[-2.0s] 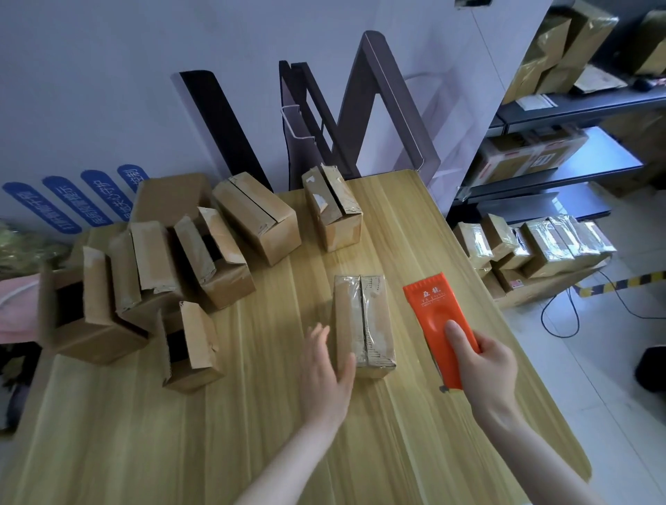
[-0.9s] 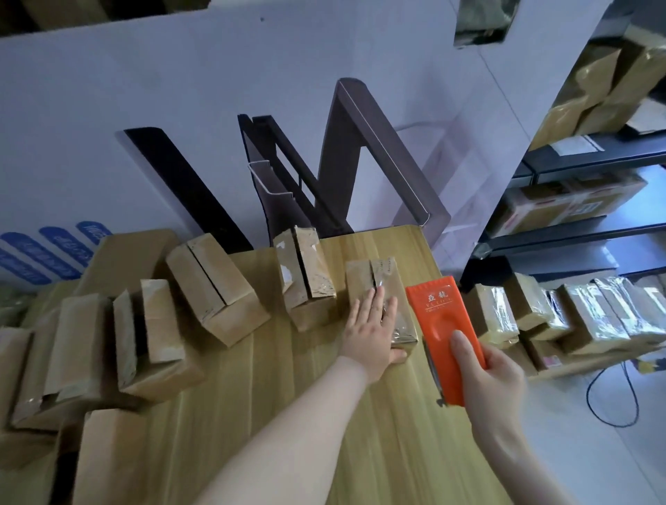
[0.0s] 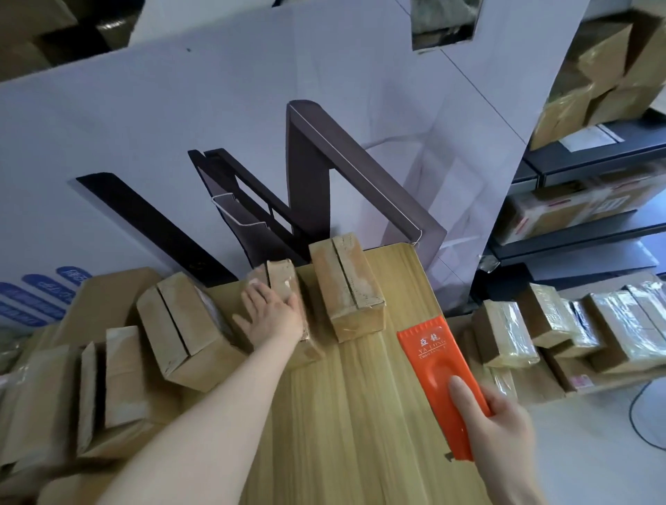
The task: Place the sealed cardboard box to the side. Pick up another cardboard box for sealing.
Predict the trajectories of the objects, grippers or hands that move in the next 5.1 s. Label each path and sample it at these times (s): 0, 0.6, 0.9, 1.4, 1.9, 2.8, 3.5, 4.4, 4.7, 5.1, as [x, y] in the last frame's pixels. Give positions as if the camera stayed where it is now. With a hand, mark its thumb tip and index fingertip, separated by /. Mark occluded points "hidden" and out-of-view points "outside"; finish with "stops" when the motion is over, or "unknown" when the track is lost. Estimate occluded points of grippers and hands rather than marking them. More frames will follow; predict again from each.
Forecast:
orange tape dispenser: [443, 385] outside outside outside outside outside outside outside outside outside
small cardboard box with white label scraps: [285, 312] [289, 446] outside outside stops
left hand: [286, 291]/[253, 277] [302, 468]/[271, 400] outside outside outside outside outside outside outside outside
right hand: [445, 381]/[446, 404] outside outside outside outside outside outside outside outside outside

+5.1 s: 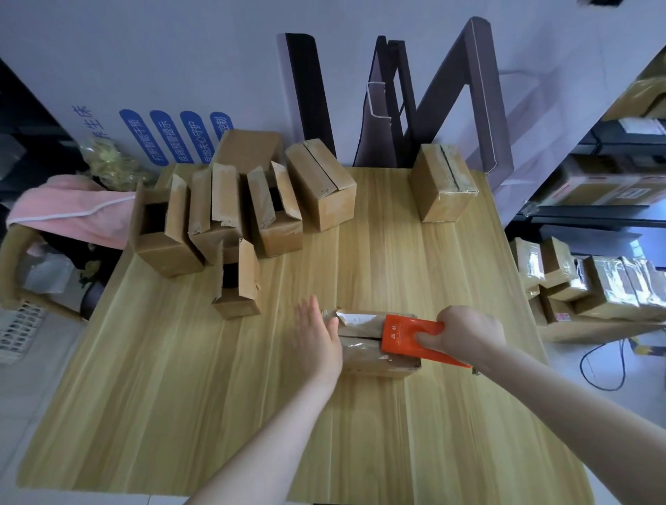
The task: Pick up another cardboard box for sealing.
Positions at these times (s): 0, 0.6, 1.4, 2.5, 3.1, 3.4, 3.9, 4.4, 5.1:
orange tape dispenser: [425, 340] [440, 340] [456, 338] [462, 324] [469, 298] [470, 299] [471, 304] [467, 284] [503, 369]
small cardboard box with white label scraps: [370, 343] [372, 341] [372, 339] [369, 351] [363, 364] stops
left hand: [329, 319]/[311, 299] [369, 316]/[363, 319] [370, 315]/[364, 320] [371, 337]/[349, 326] [400, 248]/[405, 249] [418, 251]/[416, 269] [420, 259]/[413, 259] [406, 243]/[402, 242] [367, 295]/[362, 296]
right hand: [421, 330]/[446, 337] [433, 332]/[458, 341] [446, 326]/[468, 328] [471, 321]/[483, 347] [484, 298]/[490, 319] [483, 298]/[495, 322] [485, 301]/[502, 328] [474, 271]/[487, 303] [504, 356]/[529, 384]

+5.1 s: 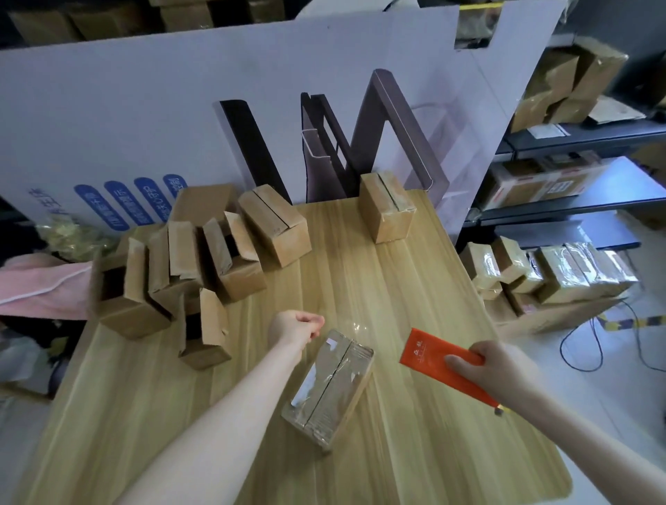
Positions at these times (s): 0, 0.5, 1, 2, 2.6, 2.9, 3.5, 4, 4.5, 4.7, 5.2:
orange tape dispenser: [448, 367] [419, 371] [399, 354] [399, 330] [387, 334] [388, 334] [385, 333] [410, 324] [388, 325] [385, 321] [378, 325]
small cardboard box with white label scraps: [329, 388] [329, 388] [337, 393] [358, 382] [363, 365] [366, 365] [367, 364] [372, 367] [341, 390] stops
left hand: [324, 321]/[320, 323] [325, 331]/[329, 331] [327, 340]/[327, 335] [316, 354]/[319, 366] [321, 326]/[309, 316] [321, 324]/[325, 339] [328, 319]/[346, 338] [363, 342]/[363, 341] [316, 299]/[330, 313] [320, 278]/[335, 293] [327, 286]/[334, 292]
right hand: [447, 354]/[472, 375] [416, 358]/[434, 372] [397, 344]/[416, 352] [403, 318]/[421, 340] [393, 321]/[404, 348] [394, 322]/[407, 350] [392, 324]/[406, 350] [418, 313]/[423, 342] [397, 314]/[399, 333] [393, 314]/[399, 331] [386, 318]/[399, 340]

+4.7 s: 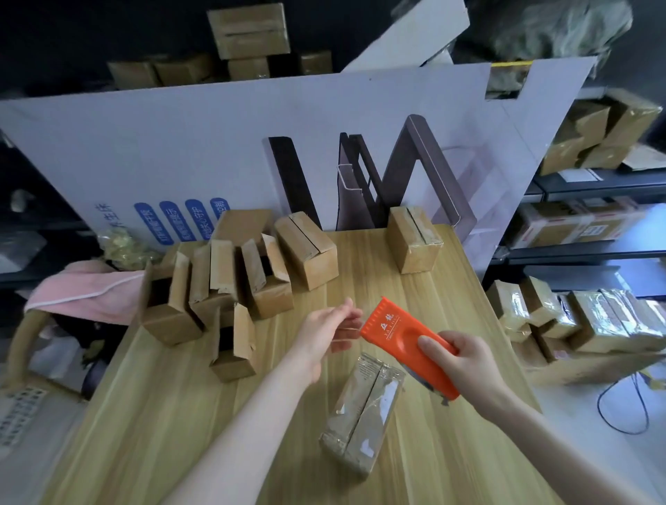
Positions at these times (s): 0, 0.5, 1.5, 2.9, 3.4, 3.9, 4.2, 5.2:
orange tape dispenser: [411, 347] [404, 350] [489, 393] [425, 381] [422, 377] [405, 367] stops
small cardboard box with white label scraps: [362, 413] [362, 413] [362, 413] [366, 412] [371, 410] [383, 412] stops
left hand: [352, 300]/[364, 315] [357, 308]/[363, 315] [338, 341]/[339, 336] [365, 361]/[363, 353] [362, 359]/[360, 357] [341, 387]/[334, 403] [351, 351]/[343, 341] [354, 352]/[368, 373]
right hand: [419, 340]/[424, 358] [412, 344]/[424, 366] [489, 383]/[510, 405] [427, 371]/[445, 382] [424, 369]/[437, 383] [410, 357]/[420, 387] stops

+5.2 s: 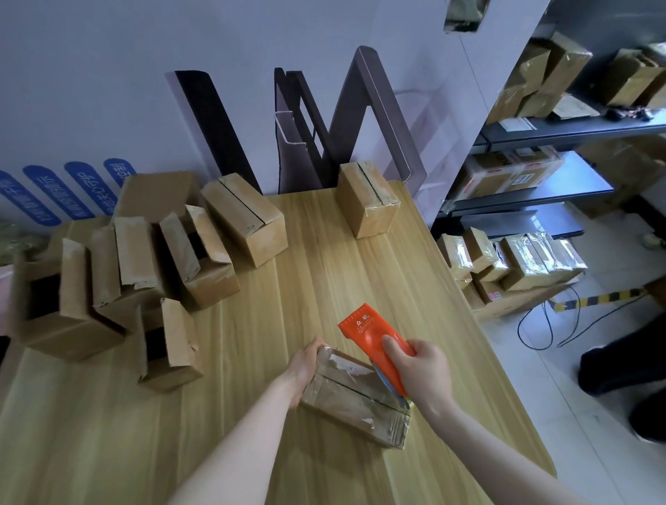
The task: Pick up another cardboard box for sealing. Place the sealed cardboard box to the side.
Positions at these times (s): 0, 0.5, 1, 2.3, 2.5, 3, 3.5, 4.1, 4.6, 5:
orange tape dispenser: [378, 348] [366, 343] [376, 331] [406, 252] [406, 242] [401, 236] [396, 257] [399, 317] [402, 342] [394, 331]
small cardboard box with white label scraps: [357, 397] [353, 398] [350, 402] [331, 233] [333, 210] [333, 204] stops
closed cardboard box with dark seam: [245, 219] [245, 219] [245, 219] [245, 219] [245, 219] [245, 219] [268, 236] [321, 352] [324, 390] [324, 390]
left hand: [318, 336]/[335, 355] [298, 359]/[322, 370] [327, 397]/[317, 381] [349, 252]/[339, 220] [350, 227]/[342, 197] [314, 178]/[291, 149] [291, 232]/[260, 206] [326, 377]/[341, 334] [328, 325]/[334, 336] [331, 299]/[331, 310]
right hand: [387, 336]/[397, 365] [376, 334]/[388, 365] [385, 324]/[391, 356] [410, 244]/[410, 267] [411, 236]/[409, 253] [407, 231]/[406, 241] [404, 252]/[403, 265] [410, 307]/[403, 332] [412, 334]/[410, 345] [399, 317]/[405, 337]

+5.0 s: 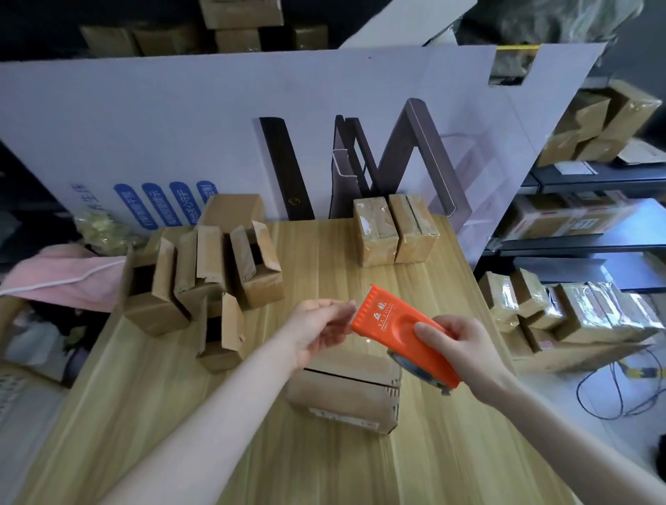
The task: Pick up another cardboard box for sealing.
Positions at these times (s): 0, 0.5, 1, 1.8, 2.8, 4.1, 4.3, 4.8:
orange tape dispenser: [407, 336] [400, 342] [372, 341] [407, 383] [407, 388] [427, 396] [425, 394] [422, 378]
closed cardboard box with dark seam: [344, 388] [344, 388] [344, 388] [344, 388] [345, 388] [348, 383] [346, 384] [333, 405]
left hand: [357, 303]/[355, 311] [351, 320]/[347, 324] [323, 315]/[321, 315] [278, 362]/[276, 368] [302, 360]/[291, 341] [361, 354]/[356, 353] [369, 364]/[358, 351] [340, 375]/[309, 373]
right hand: [412, 324]/[417, 344] [408, 329]/[414, 350] [375, 333]/[397, 354] [396, 370]/[425, 377] [399, 376]/[423, 387] [425, 380]/[438, 382] [418, 371]/[431, 373] [426, 366]/[443, 391]

